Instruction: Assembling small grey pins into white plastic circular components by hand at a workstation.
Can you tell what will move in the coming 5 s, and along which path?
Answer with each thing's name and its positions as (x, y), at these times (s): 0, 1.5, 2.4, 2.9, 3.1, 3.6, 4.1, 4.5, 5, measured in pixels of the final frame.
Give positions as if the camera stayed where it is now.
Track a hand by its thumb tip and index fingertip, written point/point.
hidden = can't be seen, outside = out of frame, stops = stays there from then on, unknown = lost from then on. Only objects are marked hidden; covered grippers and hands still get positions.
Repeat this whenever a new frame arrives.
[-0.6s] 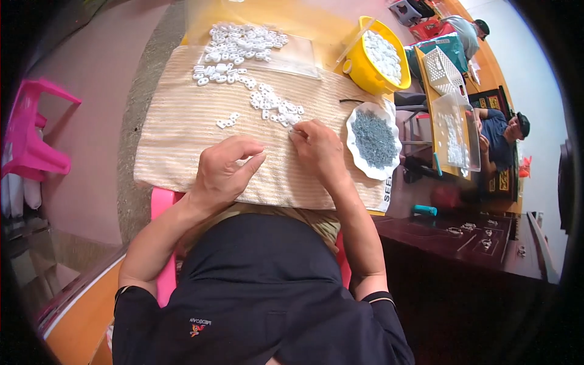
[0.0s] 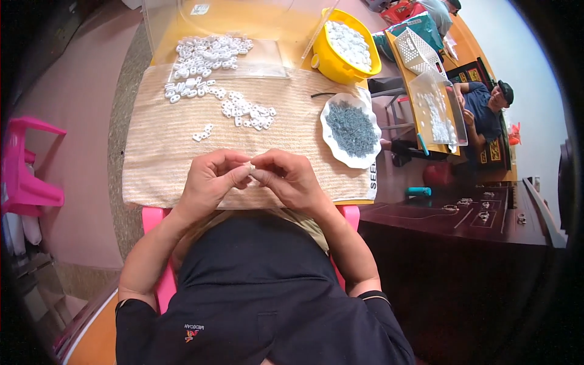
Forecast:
small white plastic component: (251, 169) (255, 179) (252, 177) (256, 178) (263, 177) (280, 176) (275, 177) (277, 181) (276, 182)
small grey pin: hidden hidden (337, 137) (342, 137) (328, 145) (280, 172) (277, 175) hidden hidden
left hand: (243, 167)/(246, 157) (250, 181)/(256, 175) (247, 179)/(254, 171) (252, 182)/(256, 176) (260, 178)/(264, 174) (275, 179)/(281, 179) (272, 181)/(276, 182) (271, 186)/(270, 182) (271, 187)/(269, 181)
right hand: (257, 173)/(254, 166) (326, 141)/(332, 138) (338, 140)/(341, 139) (343, 141)/(342, 138) (329, 148)/(326, 147) (281, 174)/(280, 171) (279, 176)/(277, 176) (280, 178)/(280, 185) (280, 182)/(278, 184)

